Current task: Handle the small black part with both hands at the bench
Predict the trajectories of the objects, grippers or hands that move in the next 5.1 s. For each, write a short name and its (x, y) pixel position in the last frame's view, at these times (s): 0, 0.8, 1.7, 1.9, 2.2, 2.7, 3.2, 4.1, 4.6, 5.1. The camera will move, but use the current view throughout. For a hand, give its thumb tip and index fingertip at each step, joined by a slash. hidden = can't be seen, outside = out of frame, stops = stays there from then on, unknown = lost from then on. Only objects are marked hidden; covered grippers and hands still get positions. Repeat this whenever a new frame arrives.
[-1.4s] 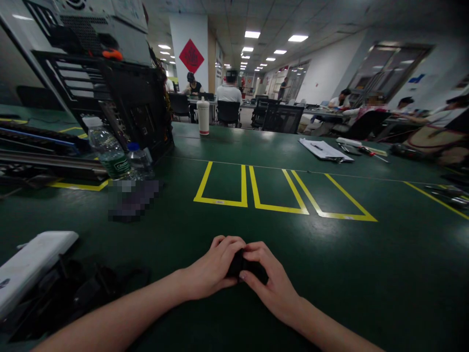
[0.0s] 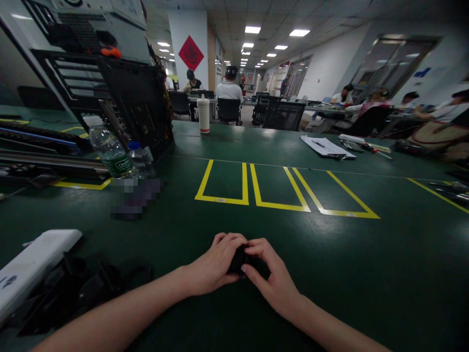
right hand: (248, 267)/(246, 255) (247, 268)/(244, 252) (249, 271)/(247, 262) (248, 269)/(247, 249) (249, 274)/(245, 257) (250, 269)/(246, 250) (250, 270)/(248, 254) (248, 268)/(245, 247) (249, 275)/(243, 257) (253, 265)/(254, 246)

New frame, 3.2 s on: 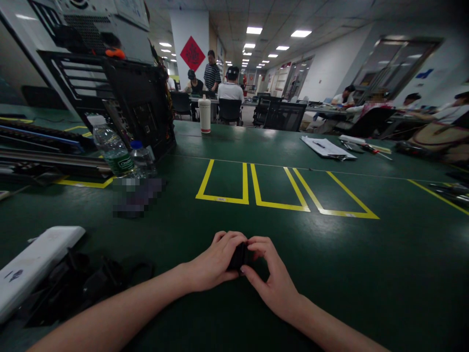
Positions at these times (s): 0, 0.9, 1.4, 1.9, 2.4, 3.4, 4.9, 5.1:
right hand: (250, 267)/(247, 251) (248, 265)/(245, 245) (249, 272)/(243, 254) (253, 262)/(254, 243) (244, 262)/(242, 251) (243, 262)/(242, 250) (246, 266)/(243, 249) (246, 259)/(243, 243)

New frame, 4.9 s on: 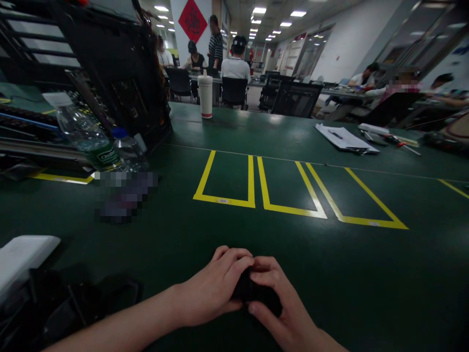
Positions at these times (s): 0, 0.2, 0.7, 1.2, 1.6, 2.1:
right hand: (254, 305)/(250, 286) (253, 292)/(250, 273) (256, 297)/(253, 280) (254, 307)/(250, 281) (252, 298)/(247, 272) (253, 296)/(250, 268)

